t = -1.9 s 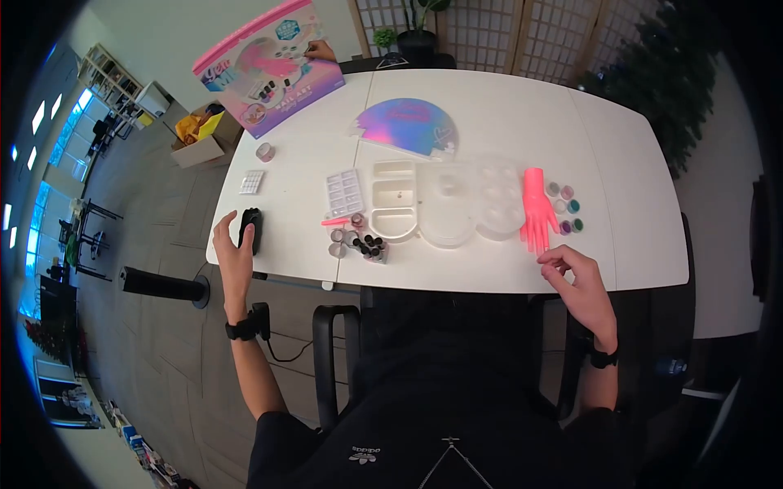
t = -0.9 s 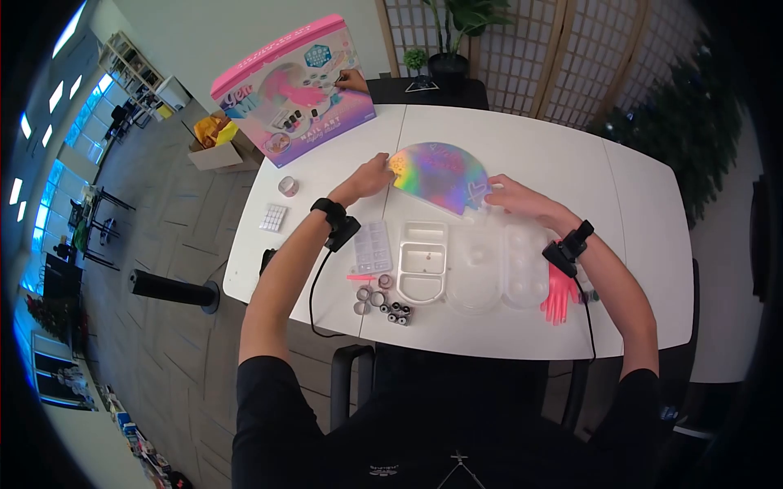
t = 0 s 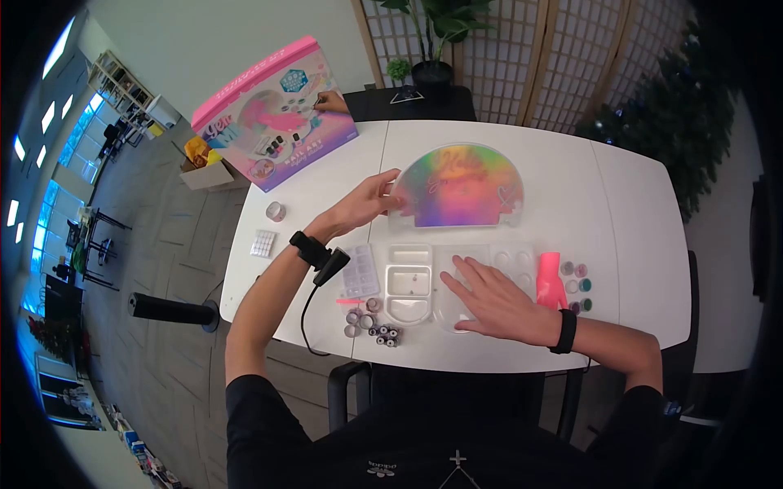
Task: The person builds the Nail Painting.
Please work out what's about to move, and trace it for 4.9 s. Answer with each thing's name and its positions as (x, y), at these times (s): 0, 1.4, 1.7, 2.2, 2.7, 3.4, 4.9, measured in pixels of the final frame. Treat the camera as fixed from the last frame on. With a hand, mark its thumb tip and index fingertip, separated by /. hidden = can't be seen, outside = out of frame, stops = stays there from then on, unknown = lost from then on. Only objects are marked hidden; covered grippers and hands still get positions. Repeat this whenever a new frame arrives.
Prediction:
holographic semicircular backboard: (456, 187) (465, 228) (465, 229) (481, 232) (464, 230) stops
purple glitter pot: (575, 307) (575, 307) (575, 307) (575, 307) (575, 307) (553, 276) (504, 261)
green glitter pot: (586, 304) (586, 304) (586, 304) (586, 304) (586, 304) hidden (573, 276)
left hand: (405, 201)/(413, 188) (438, 223)/(448, 212) (488, 204)/(489, 213) (490, 217)/(492, 221) (494, 344)/(528, 315) (507, 350)/(522, 332) (502, 349)/(516, 337)
right hand: (460, 326)/(449, 274) (461, 323)/(453, 274) (461, 324)/(452, 275) (461, 322)/(453, 276) (585, 288)/(585, 277) (557, 289)/(558, 277) (575, 287)/(577, 274)

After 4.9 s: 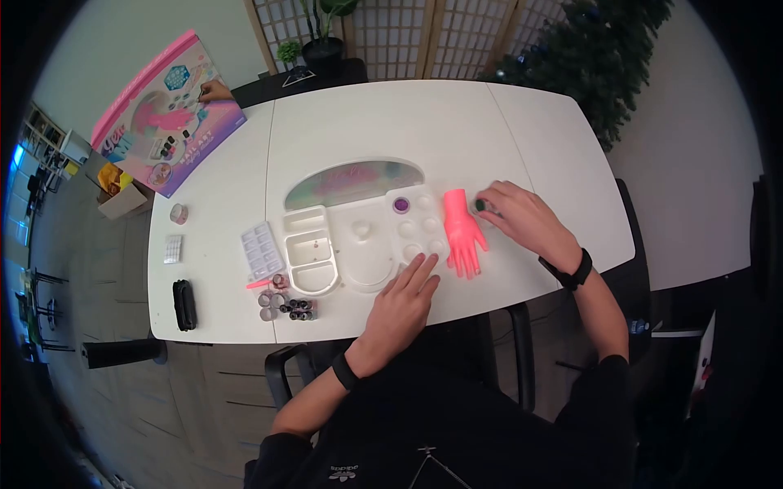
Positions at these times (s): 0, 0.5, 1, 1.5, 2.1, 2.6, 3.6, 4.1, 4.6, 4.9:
green glitter pot: (480, 205) (423, 200) stops
pink glitter pot: (493, 203) (493, 203) (493, 203) (493, 203) (498, 193) (408, 227) stops
teal glitter pot: (501, 217) (501, 217) (501, 217) (501, 217) (501, 217) (501, 217) (501, 218) (486, 206) (429, 224) (430, 222)
right hand: (485, 216)/(484, 203) (430, 207)/(431, 198) (501, 207)/(497, 199) (504, 203)/(501, 197) (499, 201)/(498, 194) (412, 234)/(413, 221) (502, 217)/(500, 207) (492, 216)/(491, 204) (437, 232)/(435, 220) (471, 212)/(468, 197)

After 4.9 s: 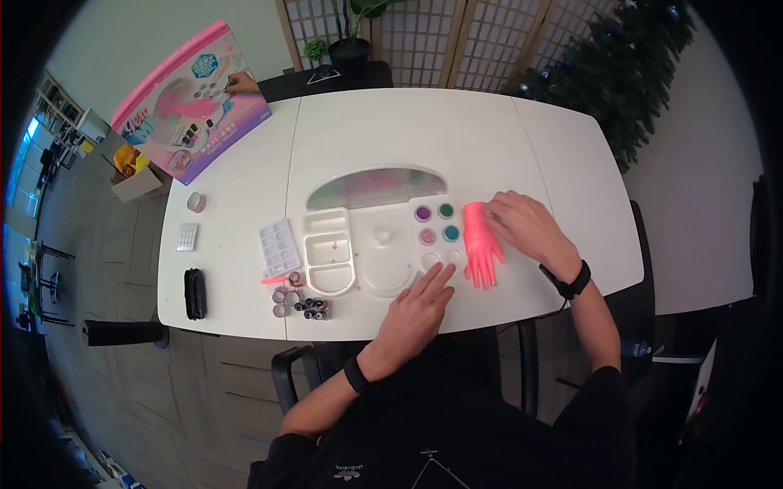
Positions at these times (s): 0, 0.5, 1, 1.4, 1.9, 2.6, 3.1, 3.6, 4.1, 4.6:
silver glitter pot: (500, 215) (502, 213) (434, 259) stops
white glitter pot: (505, 236) (505, 236) (505, 236) (505, 236) (506, 239) (456, 256) stops
pale nail polish bottle: (300, 307) (300, 307) (300, 307) (300, 307) (300, 307) (300, 307) (299, 304) (298, 301) (320, 269) (329, 266)
left hand: (435, 304)/(447, 292) (435, 306)/(446, 293) (430, 318)/(445, 300) (432, 276)/(428, 256) (433, 271)/(425, 256) (433, 269)/(427, 252) (323, 301)/(326, 287) (293, 310)/(291, 295) (311, 279)/(307, 268) (306, 291)/(300, 271)
right hand: (491, 225)/(489, 210) (503, 218)/(506, 213) (442, 268)/(438, 253) (446, 271)/(443, 255) (510, 246)/(510, 233) (461, 266)/(456, 252) (455, 271)/(455, 248) (393, 306)/(392, 289) (390, 304)/(390, 290) (388, 307)/(386, 293)

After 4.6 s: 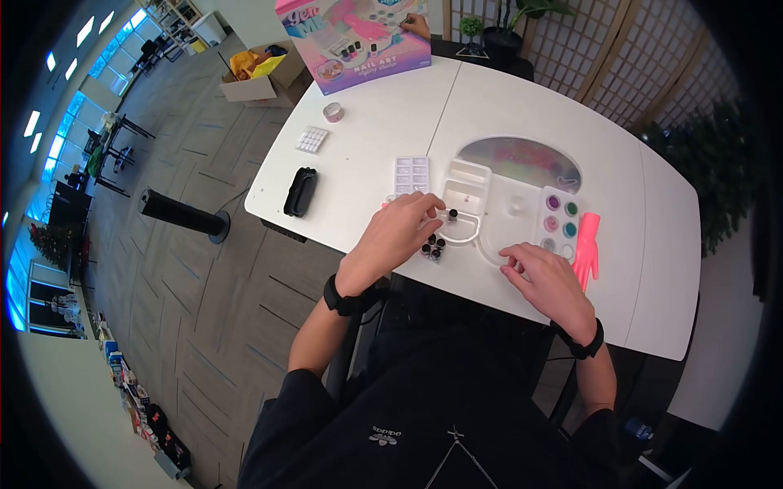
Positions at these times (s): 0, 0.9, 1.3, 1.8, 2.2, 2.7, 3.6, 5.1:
bright pink nail polish bottle: (426, 249) (418, 249) (453, 241) (465, 224) (462, 219) (453, 225) hidden (449, 223)
light pink nail polish bottle: (440, 244) (445, 242) (472, 235) (484, 258) (475, 259) stops
teal nail polish bottle: (436, 254) (436, 254) (436, 254) (436, 254) (436, 254) (436, 254) (532, 287) (545, 292)
lilac nail polish bottle: (432, 241) (432, 241) (432, 241) (432, 241) (432, 241) (432, 241) (459, 236) (458, 230)
left hand: (438, 225)/(438, 205) (412, 250)/(417, 236) (447, 233)/(455, 217) (461, 222)/(473, 211) (459, 223)/(469, 214) (447, 225)/(454, 211) (454, 242)/(459, 230) (426, 212)/(436, 189)
right hand: (507, 268)/(508, 257) (448, 248)/(450, 235) (485, 226)/(485, 219) (488, 258)/(493, 251) (474, 265)/(483, 256) (448, 266)/(456, 246) (536, 290)/(540, 277) (548, 288)/(553, 269)

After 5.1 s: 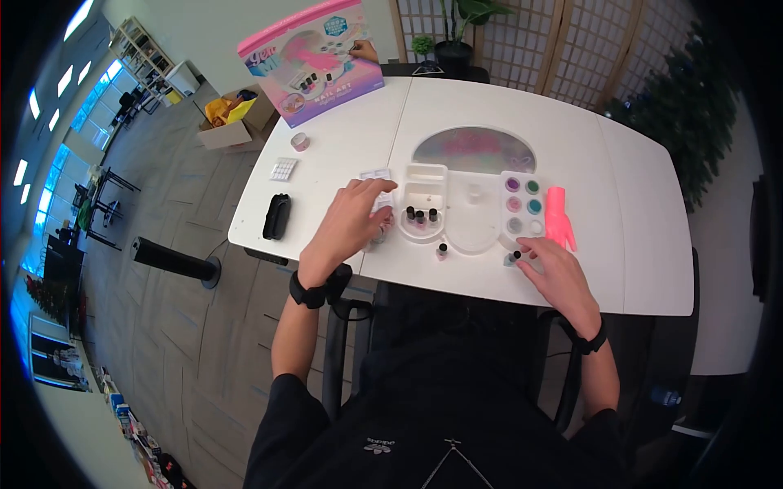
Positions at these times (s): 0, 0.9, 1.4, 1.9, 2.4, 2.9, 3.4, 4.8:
blue patterned foil roll: hidden (376, 234) (404, 243) (446, 260) (451, 273) stops
left hand: (387, 210)/(393, 187) (374, 242)/(375, 231) (398, 251)/(396, 251) (436, 271)/(437, 275) (446, 286)/(444, 287) (450, 285)/(437, 290) (450, 287)/(441, 279) (442, 264)/(444, 275)
right hand: (521, 262)/(523, 243) (488, 275)/(485, 262) (477, 283)/(476, 270) (444, 281)/(452, 268) (448, 283)/(462, 285) (456, 289)/(455, 283) (457, 278)/(460, 281) (451, 283)/(459, 271)

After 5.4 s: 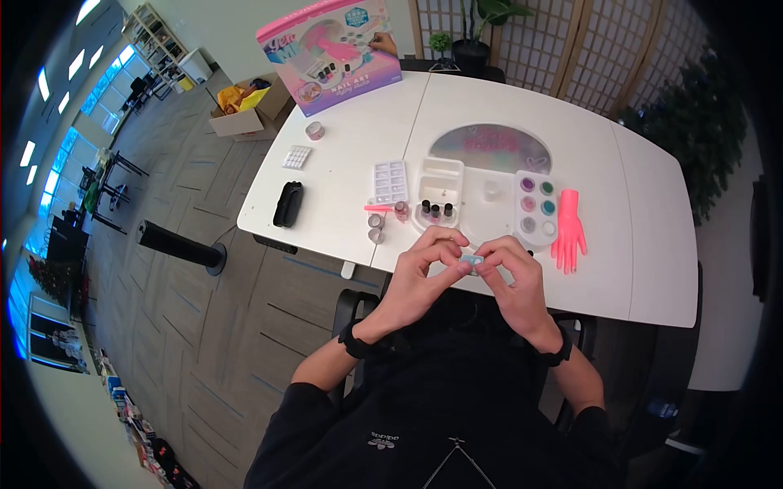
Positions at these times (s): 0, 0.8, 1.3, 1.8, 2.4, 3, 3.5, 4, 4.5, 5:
blue patterned foil roll: (471, 263) (450, 181) (425, 190) stops
pink patterned foil roll: (401, 210) (401, 210) (401, 210) (401, 210) (401, 210) (403, 209) (404, 209) (407, 216) (446, 241) (465, 252)
left hand: (465, 269)/(457, 278) (411, 192)/(421, 178) (405, 224)/(406, 216) (418, 244)/(420, 235) (417, 245)/(419, 234) (391, 221)/(396, 206) (391, 215)/(400, 208) (401, 221)/(393, 217) (443, 256)/(442, 246) (453, 275)/(458, 255)
right hand: (471, 269)/(480, 268) (457, 187)/(460, 176) (432, 192)/(438, 186) (430, 196)/(434, 192) (435, 190)/(438, 190) (432, 182)/(436, 183) (464, 176)/(461, 172) (458, 247)/(441, 231) (449, 253)/(447, 234) (467, 246)/(456, 243)

